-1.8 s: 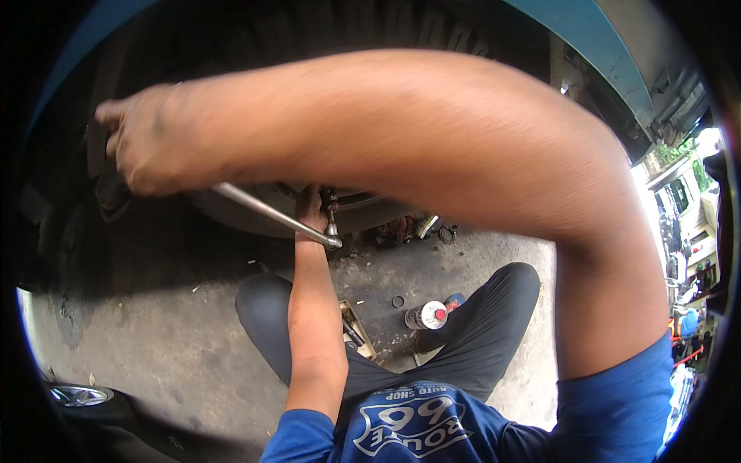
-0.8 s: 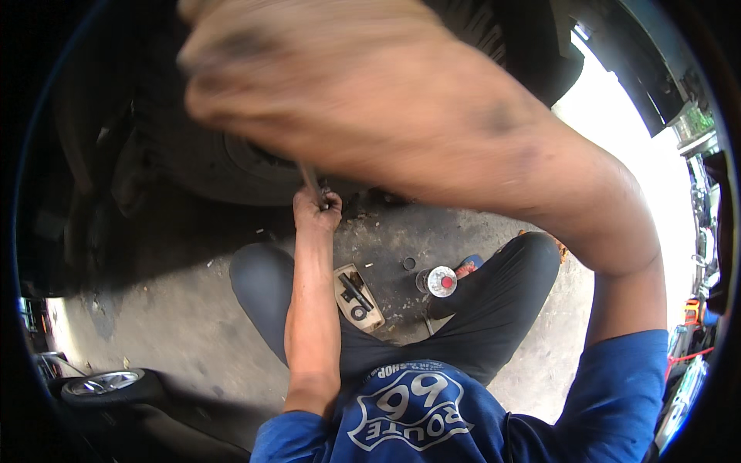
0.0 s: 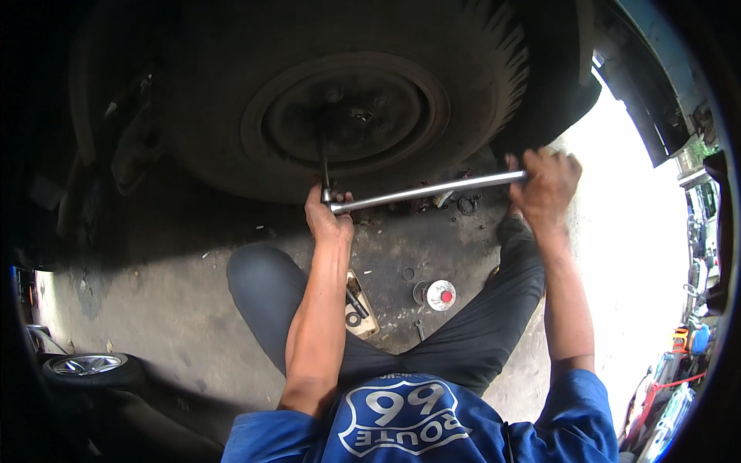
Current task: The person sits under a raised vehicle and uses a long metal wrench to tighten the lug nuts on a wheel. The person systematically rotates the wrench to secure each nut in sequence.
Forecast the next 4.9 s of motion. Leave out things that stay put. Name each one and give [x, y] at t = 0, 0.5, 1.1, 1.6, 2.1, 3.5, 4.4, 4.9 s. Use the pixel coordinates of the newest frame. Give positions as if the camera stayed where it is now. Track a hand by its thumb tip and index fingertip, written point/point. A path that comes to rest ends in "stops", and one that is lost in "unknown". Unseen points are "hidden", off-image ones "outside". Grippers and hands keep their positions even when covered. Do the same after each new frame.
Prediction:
long chrome socket wrench: [431, 190] [416, 202] [373, 230] [423, 194] [401, 140] [364, 230] [424, 167] [304, 119]
right hand: [519, 157]/[527, 153] [489, 201]/[500, 195] [411, 243]/[412, 239] [514, 186]/[508, 174] [499, 44]/[491, 48] [400, 237]/[398, 228] [540, 131]/[528, 124] [440, 34]/[418, 24]

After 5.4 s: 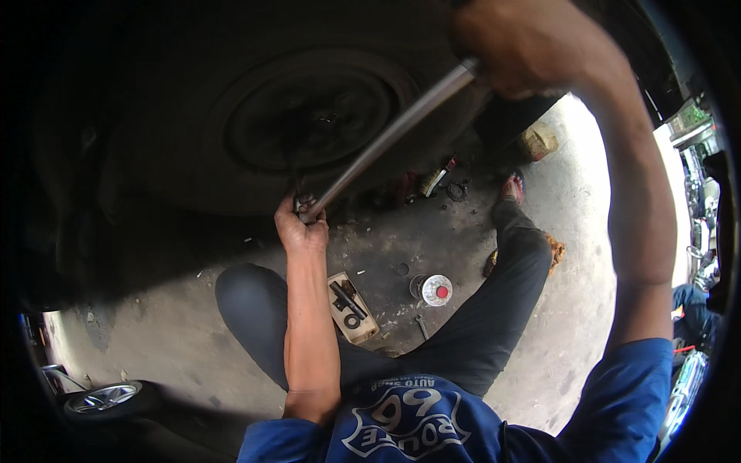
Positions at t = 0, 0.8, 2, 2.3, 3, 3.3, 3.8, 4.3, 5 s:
long chrome socket wrench: [388, 137] [386, 227] [367, 134] [442, 151] [397, 227] [449, 186] [381, 133] [454, 148] [420, 213]
left hand: [291, 188]/[293, 190] [314, 200]/[322, 206] [350, 173]/[352, 176] [353, 170]/[354, 170] [360, 185]/[362, 186] [357, 175]/[364, 180] [353, 170]/[357, 173] [354, 166]/[355, 165] [355, 180]/[362, 184]
right hand: [491, 73]/[483, 61] [445, 228]/[448, 217] [384, 48]/[362, 46] [540, 100]/[543, 100] [425, 235]/[424, 225] [524, 175]/[525, 159] [360, 43]/[298, 39] [559, 109]/[563, 107] [479, 218]/[473, 210]

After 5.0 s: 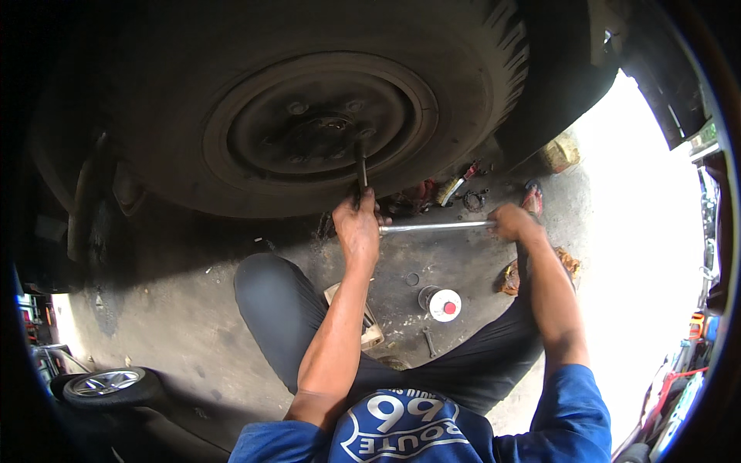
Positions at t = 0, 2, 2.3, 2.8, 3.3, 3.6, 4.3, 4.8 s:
long chrome socket wrench: [433, 226] [417, 225] [450, 211] [406, 174] [321, 133] [261, 160] [387, 224] [425, 222]
left hand: [366, 191]/[373, 194] [367, 187]/[363, 181] [363, 189]/[370, 194] [311, 196]/[313, 195] [313, 192]/[319, 196] [306, 189]/[311, 195] [307, 194]/[303, 188] [337, 197]/[337, 194]
right hand: [494, 232]/[489, 223] [463, 224]/[460, 220] [528, 206]/[520, 196] [542, 108]/[525, 100] outside [151, 84]/[162, 71] [449, 217]/[451, 212] [489, 220]/[492, 206]

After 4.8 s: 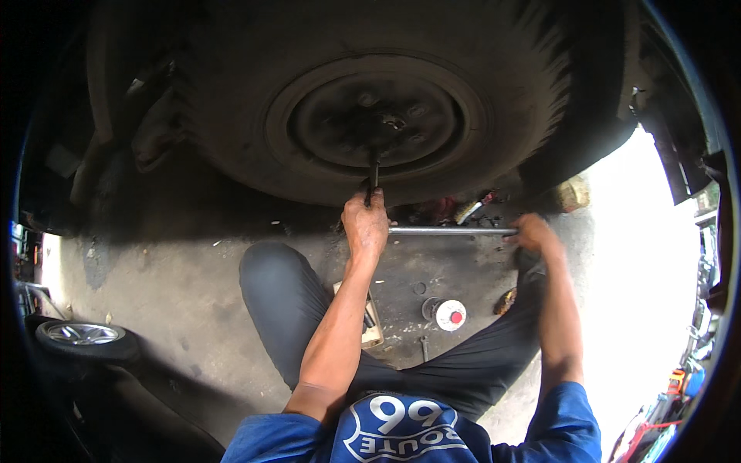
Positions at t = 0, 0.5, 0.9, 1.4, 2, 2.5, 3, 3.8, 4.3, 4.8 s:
long chrome socket wrench: [449, 230] [503, 192] [497, 162] [458, 135] [513, 190] [432, 232] [494, 214] [508, 166] [405, 148] [511, 169]
left hand: [378, 190]/[376, 189] [405, 183]/[407, 184] [404, 178]/[408, 185] [405, 179]/[411, 181] [409, 175]/[409, 174] [406, 182]/[400, 175] [406, 183]/[410, 188] [401, 181]/[402, 183] [404, 187]/[408, 193] [405, 178]/[403, 180]
right hand: [504, 240]/[507, 229] [608, 171]/[598, 161] [604, 98]/[582, 84] [535, 41]/[518, 40] [608, 168]/[612, 161] [464, 238]/[466, 235] [573, 217]/[572, 207] [620, 124]/[612, 118] [509, 21]/[521, 31] [615, 110]/[613, 111]

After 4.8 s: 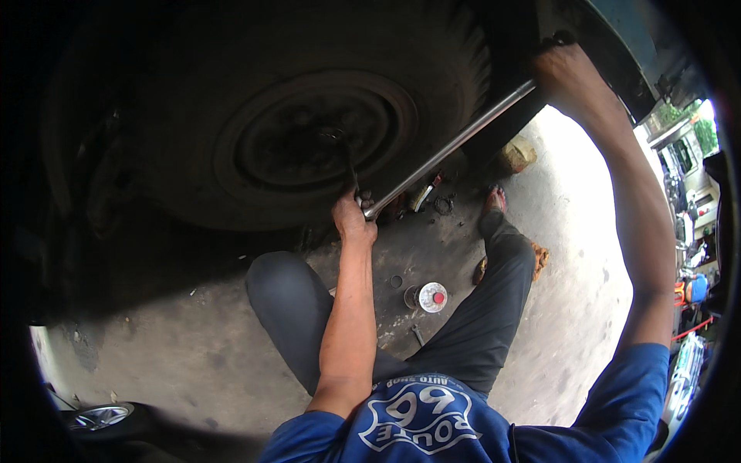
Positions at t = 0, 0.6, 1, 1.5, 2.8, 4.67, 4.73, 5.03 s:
long chrome socket wrench: [449, 147] [431, 195] [391, 224] [446, 190] [393, 226] [436, 142] [441, 146] [441, 187]
right hand: [536, 67]/[534, 68] [490, 177]/[494, 175] [431, 228]/[425, 225] [530, 167]/[522, 159] [435, 227]/[429, 225] [524, 74]/[527, 74] [535, 89]/[537, 89] [518, 161]/[516, 157]

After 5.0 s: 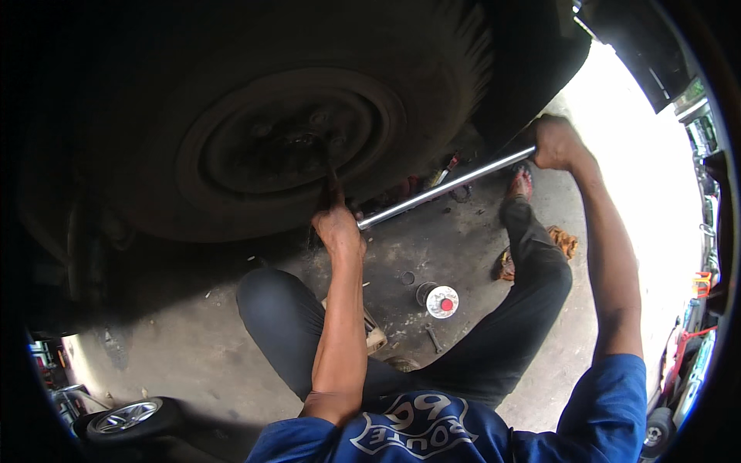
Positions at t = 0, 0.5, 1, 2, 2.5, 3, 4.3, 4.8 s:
long chrome socket wrench: [446, 186] [419, 216] [403, 196] [212, 245] [340, 166] [369, 232] [390, 215] [344, 256]
left hand: [335, 183]/[339, 182] [336, 192]/[332, 185] [291, 207]/[302, 205] [280, 212]/[287, 214] [278, 207]/[283, 209] [282, 211]/[281, 205] [285, 206]/[289, 202] [282, 213]/[271, 203]
right hand: [542, 149]/[539, 143] [482, 208]/[479, 204] [541, 140]/[538, 130] [106, 194]/[104, 207] [418, 22]/[433, 34] [437, 211]/[440, 210] [480, 191]/[479, 176] [379, 264]/[378, 257]

